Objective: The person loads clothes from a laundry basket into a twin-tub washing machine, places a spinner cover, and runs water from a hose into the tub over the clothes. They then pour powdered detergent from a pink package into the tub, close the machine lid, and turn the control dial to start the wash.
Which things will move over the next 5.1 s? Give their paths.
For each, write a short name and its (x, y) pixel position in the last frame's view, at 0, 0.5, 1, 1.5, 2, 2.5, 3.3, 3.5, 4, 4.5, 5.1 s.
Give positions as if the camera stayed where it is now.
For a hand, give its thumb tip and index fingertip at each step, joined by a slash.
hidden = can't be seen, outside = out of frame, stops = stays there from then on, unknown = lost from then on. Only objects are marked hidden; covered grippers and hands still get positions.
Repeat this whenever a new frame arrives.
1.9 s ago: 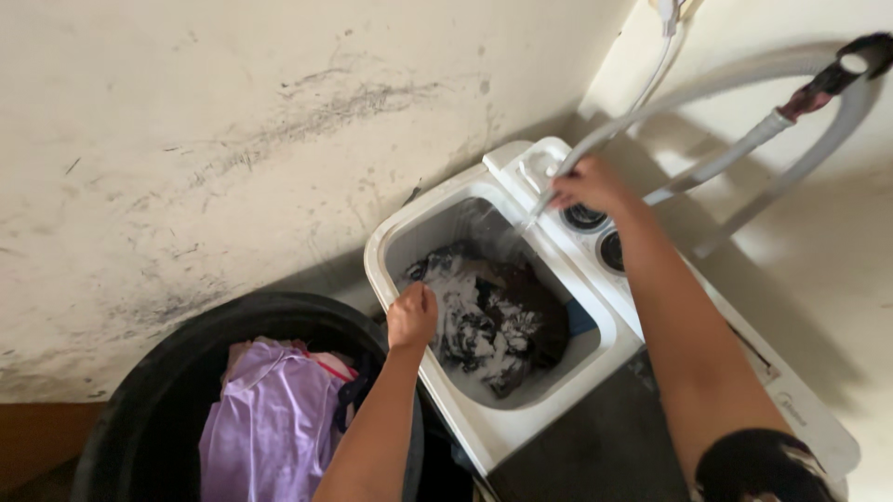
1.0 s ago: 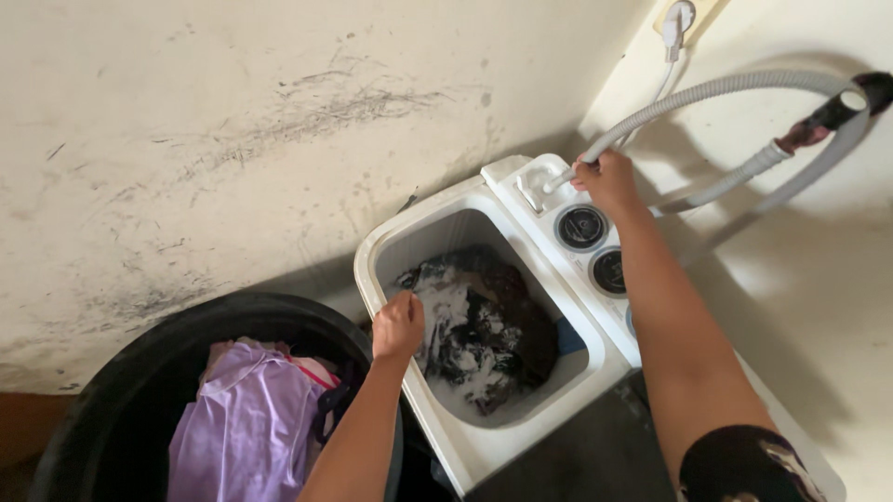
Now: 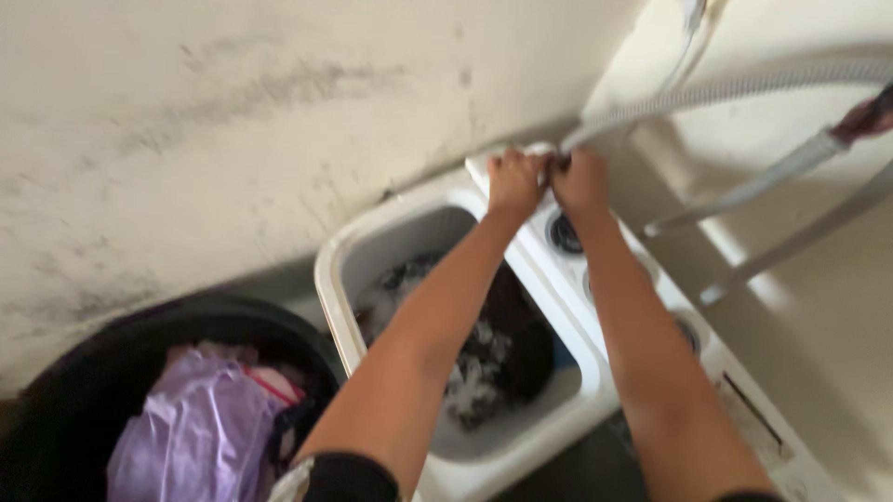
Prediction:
grey corrugated water hose: (754, 84) (833, 3) stops
dark wash tub lid: hidden hidden hidden outside outside outside outside hidden hidden outside (452, 331)
left hand: (547, 175)/(551, 150) (509, 208)/(516, 169) (531, 354)/(543, 323) outside outside outside outside outside unknown
right hand: (550, 154)/(560, 160) (558, 163)/(577, 141) (583, 416)/(603, 392) outside outside outside outside unknown

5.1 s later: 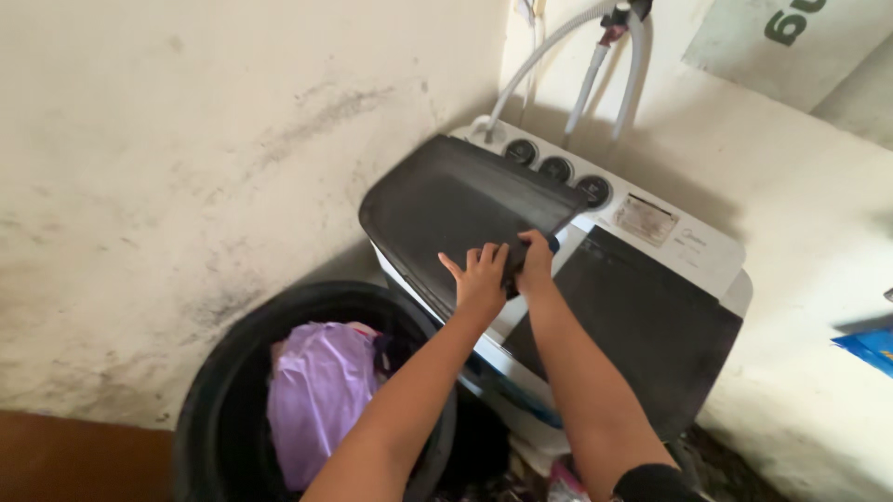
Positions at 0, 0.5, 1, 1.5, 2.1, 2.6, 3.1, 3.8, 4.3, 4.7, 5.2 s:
dark wash tub lid: (460, 216) (470, 220) (479, 226) (481, 224) (478, 213) stops
left hand: (495, 284)/(503, 243) (472, 228)/(459, 208) (430, 194)/(395, 179) (438, 186)/(394, 175) (519, 207)/(499, 184) (520, 209)/(498, 188) (521, 207)/(497, 188) (521, 209)/(496, 190) (521, 209)/(497, 191) (520, 208)/(496, 189) (510, 205)/(498, 187)
right hand: (521, 230)/(518, 230) (540, 220)/(555, 201) (499, 189)/(504, 171) (510, 191)/(507, 176) (537, 156)/(506, 146) (505, 166)/(519, 148) (533, 165)/(505, 150) (523, 175)/(515, 145) (535, 170)/(508, 154) (523, 174)/(521, 149) (521, 170)/(516, 144)

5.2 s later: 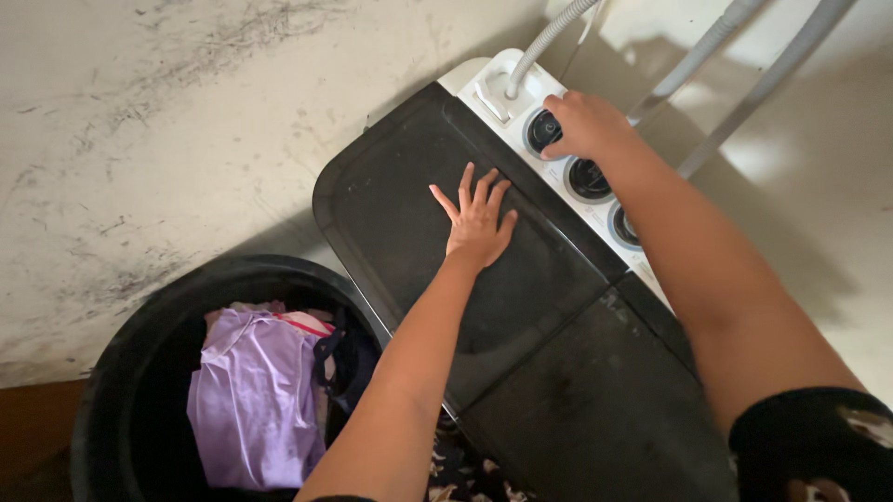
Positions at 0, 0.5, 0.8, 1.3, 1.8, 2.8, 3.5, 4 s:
dark wash tub lid: (458, 230) (458, 230) (458, 230) (437, 256) (434, 185) (439, 156) (419, 232) (452, 256)
left hand: (516, 213)/(507, 179) (492, 196)/(485, 169) (380, 241)/(324, 229) (347, 230)/(311, 239) (273, 223)/(255, 206) (316, 232)/(314, 218) (298, 217)/(270, 179) (403, 287)/(404, 251)
right hand: (549, 156)/(554, 110) (527, 128)/(571, 85) (509, 198)/(550, 151) (387, 372)/(406, 281) (499, 266)/(461, 195) (515, 242)/(488, 178) (394, 307)/(419, 266) (394, 344)/(417, 296)

